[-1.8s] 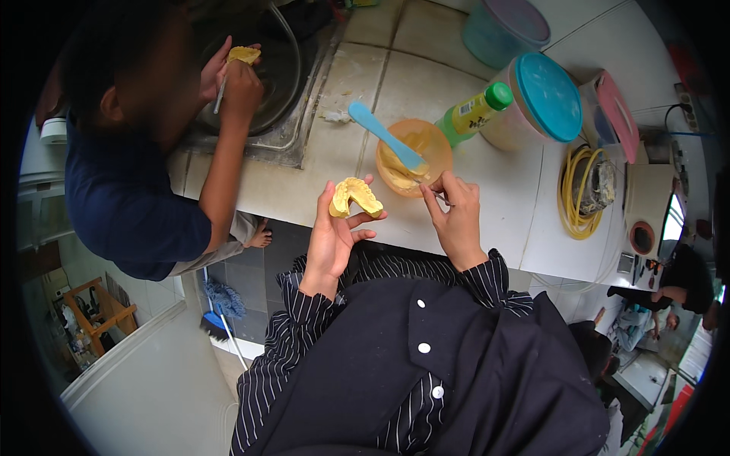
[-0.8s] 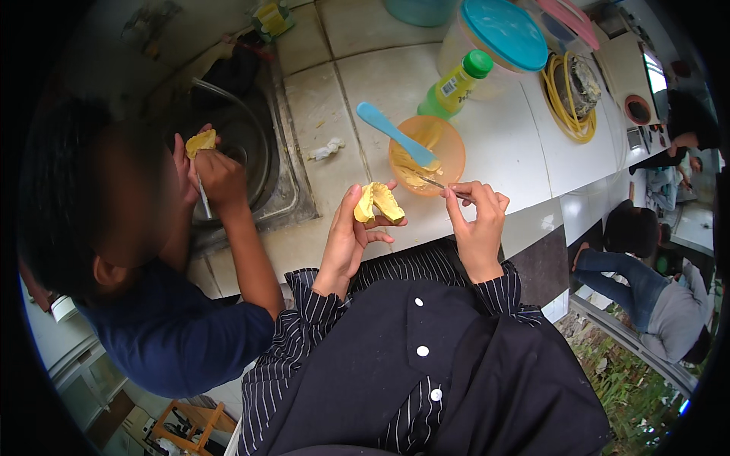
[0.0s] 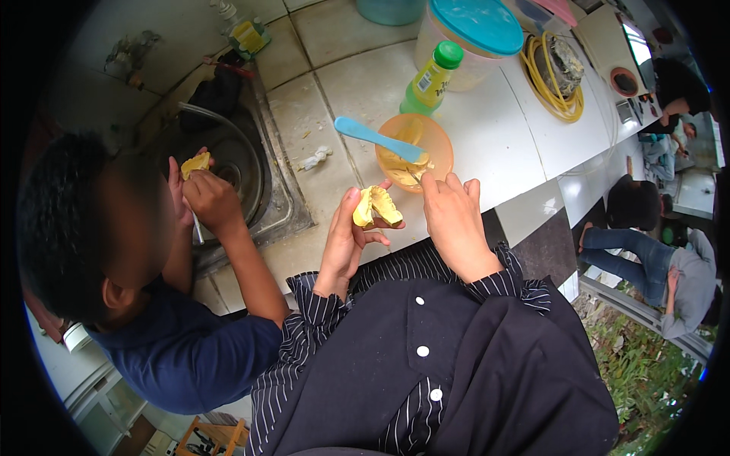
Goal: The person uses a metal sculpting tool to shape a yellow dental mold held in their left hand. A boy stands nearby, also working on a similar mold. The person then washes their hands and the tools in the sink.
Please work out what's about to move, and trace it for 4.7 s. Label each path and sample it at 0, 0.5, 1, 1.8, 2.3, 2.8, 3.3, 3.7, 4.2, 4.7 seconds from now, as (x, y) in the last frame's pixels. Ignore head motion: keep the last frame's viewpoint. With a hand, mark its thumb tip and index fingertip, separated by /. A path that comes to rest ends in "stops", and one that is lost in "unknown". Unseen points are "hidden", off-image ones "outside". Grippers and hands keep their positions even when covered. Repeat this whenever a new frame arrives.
yellow dental mold: (376, 203) (375, 202) (419, 215) (535, 211) (546, 202) (550, 201) (552, 200) (555, 200) (556, 203) (551, 204)
metal sculpting tool: (420, 181) (418, 187) (501, 184) (564, 191) (573, 183) (576, 182) (577, 182) (575, 182) stops
left hand: (351, 189)/(380, 190) (349, 191)/(380, 189) (374, 191)/(435, 200) (516, 172)/(536, 204) (534, 164)/(543, 196) (540, 163)/(547, 194) (543, 163)/(549, 193) (547, 163)/(552, 193) (550, 166)/(552, 194) (544, 168)/(545, 196)
right hand: (436, 204)/(430, 186) (436, 198)/(436, 199) (532, 196)/(517, 184) (596, 188)/(586, 181) (605, 179)/(594, 171) (607, 176)/(596, 169) (604, 175)/(597, 169) (603, 176)/(595, 171) (604, 178)/(595, 174) (600, 175)/(591, 170)

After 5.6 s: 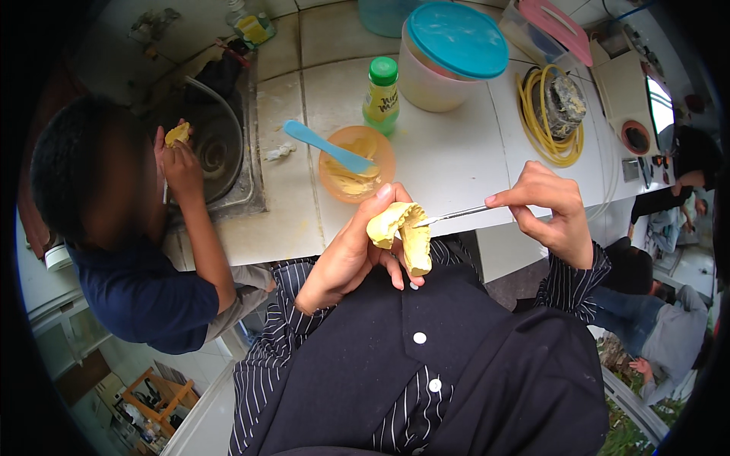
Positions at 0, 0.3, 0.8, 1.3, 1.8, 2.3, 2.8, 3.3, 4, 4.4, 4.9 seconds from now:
yellow dental mold: (401, 229) (365, 226) (316, 213) (327, 214) (325, 212) (342, 216) (395, 244) (417, 247) (424, 252) stops
metal sculpting tool: (465, 212) (460, 197) (380, 185) (372, 186) (364, 197) (426, 212) (468, 232) (483, 226) (494, 230) (493, 229) (491, 221)
left hand: (383, 181)/(415, 222) (340, 185)/(375, 213) (295, 191)/(320, 184) (311, 189)/(328, 176) (306, 187)/(325, 174) (314, 181)/(356, 199) (380, 205)/(405, 221) (401, 205)/(423, 224) (414, 209)/(434, 231) (412, 209)/(434, 229) unknown
right hand: (518, 210)/(496, 200) (503, 201)/(483, 193) (400, 196)/(402, 193) (388, 212)/(383, 195) (382, 205)/(384, 207) (468, 227)/(451, 209) (518, 236)/(500, 223) (534, 229)/(517, 217) (548, 231)/(527, 218) (544, 231)/(525, 217) (550, 223)/(525, 210)

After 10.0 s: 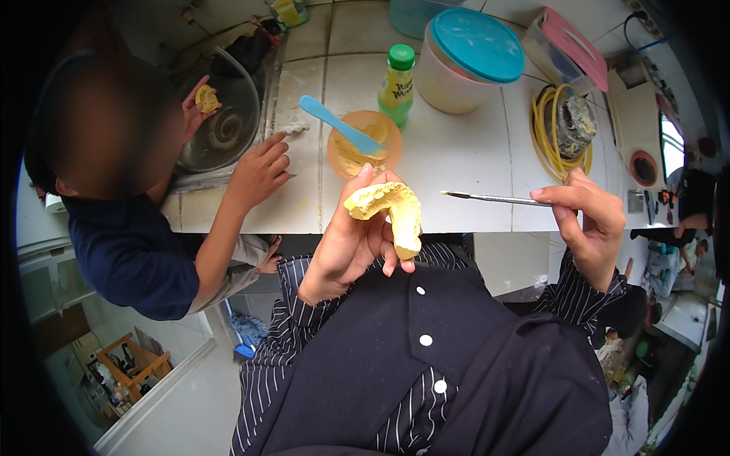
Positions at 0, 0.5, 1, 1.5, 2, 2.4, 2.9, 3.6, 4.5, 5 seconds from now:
yellow dental mold: (390, 207) (389, 204) (393, 201) (392, 202) (382, 178) (372, 188) (360, 198) (355, 191) (357, 188) (344, 191)
metal sculpting tool: (508, 199) (493, 191) (496, 186) (497, 187) (517, 143) (479, 162) (447, 170) (436, 162) (533, 191) (457, 241)
left hand: (358, 163)/(410, 199) (366, 168)/(415, 200) (369, 165)/(413, 192) (369, 166)/(414, 193) (344, 175)/(383, 143) (342, 186)/(375, 158) (328, 194)/(362, 171) (319, 185)/(354, 158) (311, 193)/(339, 150) (290, 192)/(316, 165)
right hand: (556, 209)/(540, 192) (539, 198)/(525, 186) (541, 192)/(526, 180) (543, 192)/(528, 179) (553, 172)/(543, 158) (516, 182)/(507, 174) (486, 184)/(481, 176) (479, 192)/(463, 168) (583, 239)/(557, 217) (486, 242)/(471, 241)

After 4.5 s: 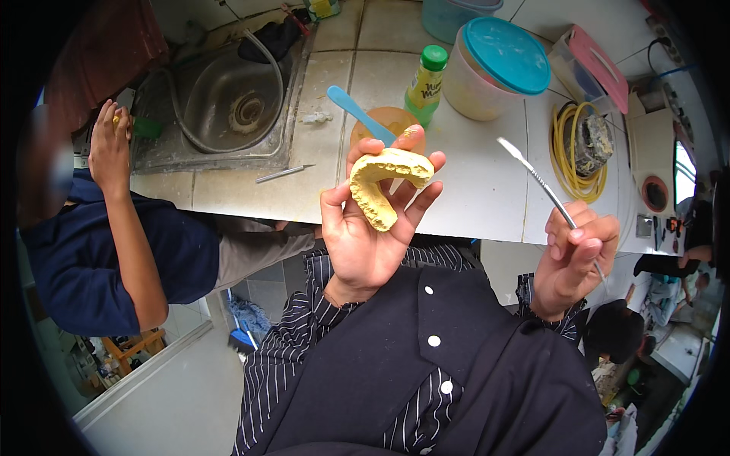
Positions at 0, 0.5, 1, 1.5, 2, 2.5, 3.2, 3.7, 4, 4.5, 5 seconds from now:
yellow dental mold: (383, 179) (371, 180) (368, 202) (373, 208) (372, 203) (378, 202) (376, 208) (373, 213) (372, 216) (325, 211) (213, 239)
metal sculpting tool: (553, 199) (477, 240) (458, 259) (471, 266) (470, 261) (474, 257) (474, 263) (470, 267) (469, 266) (462, 232) (286, 218)
left hand: (337, 179)/(370, 140) (316, 175)/(347, 151) (306, 213)/(334, 192) (310, 218)/(342, 199) (306, 210)/(338, 190) (313, 207)/(343, 188) (311, 212)/(342, 193) (308, 218)/(339, 200) (309, 222)/(337, 202) (295, 200)/(314, 185) (195, 225)/(209, 220)
right hand: (596, 250)/(573, 227) (505, 245)/(491, 242) (427, 257)/(430, 244) (438, 264)/(435, 259) (438, 263)/(436, 254) (445, 259)/(442, 253) (445, 265)/(439, 259) (438, 269)/(433, 266) (437, 270)/(432, 266) (445, 235)/(445, 227) (272, 221)/(251, 212)

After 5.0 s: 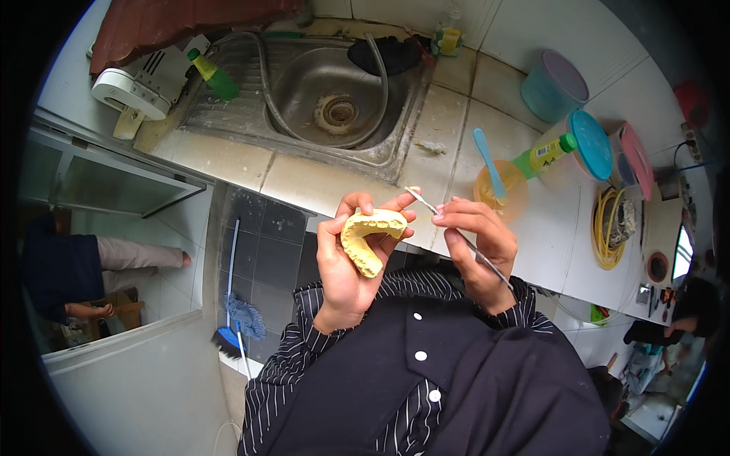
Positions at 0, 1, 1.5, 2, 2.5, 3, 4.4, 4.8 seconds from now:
yellow dental mold: (367, 235) (314, 204) (291, 153) (291, 109) (489, 93) (514, 113) hidden hidden
metal sculpting tool: (461, 235) (437, 183) (416, 162) (416, 162) (416, 162) (416, 162) hidden hidden
left hand: (341, 213)/(370, 213) (302, 186)/(315, 182) (282, 140)/(295, 134) (282, 103)/(306, 89) (300, 97)/(322, 90) (289, 97)/(308, 88) (353, 44)/(368, 45) (365, 38)/(376, 40)
right hand: (448, 234)/(441, 220) (431, 201)/(436, 176) (409, 135)/(417, 118) (276, 131)/(301, 81) (480, 91)/(498, 95) (506, 111)/(525, 118) outside outside

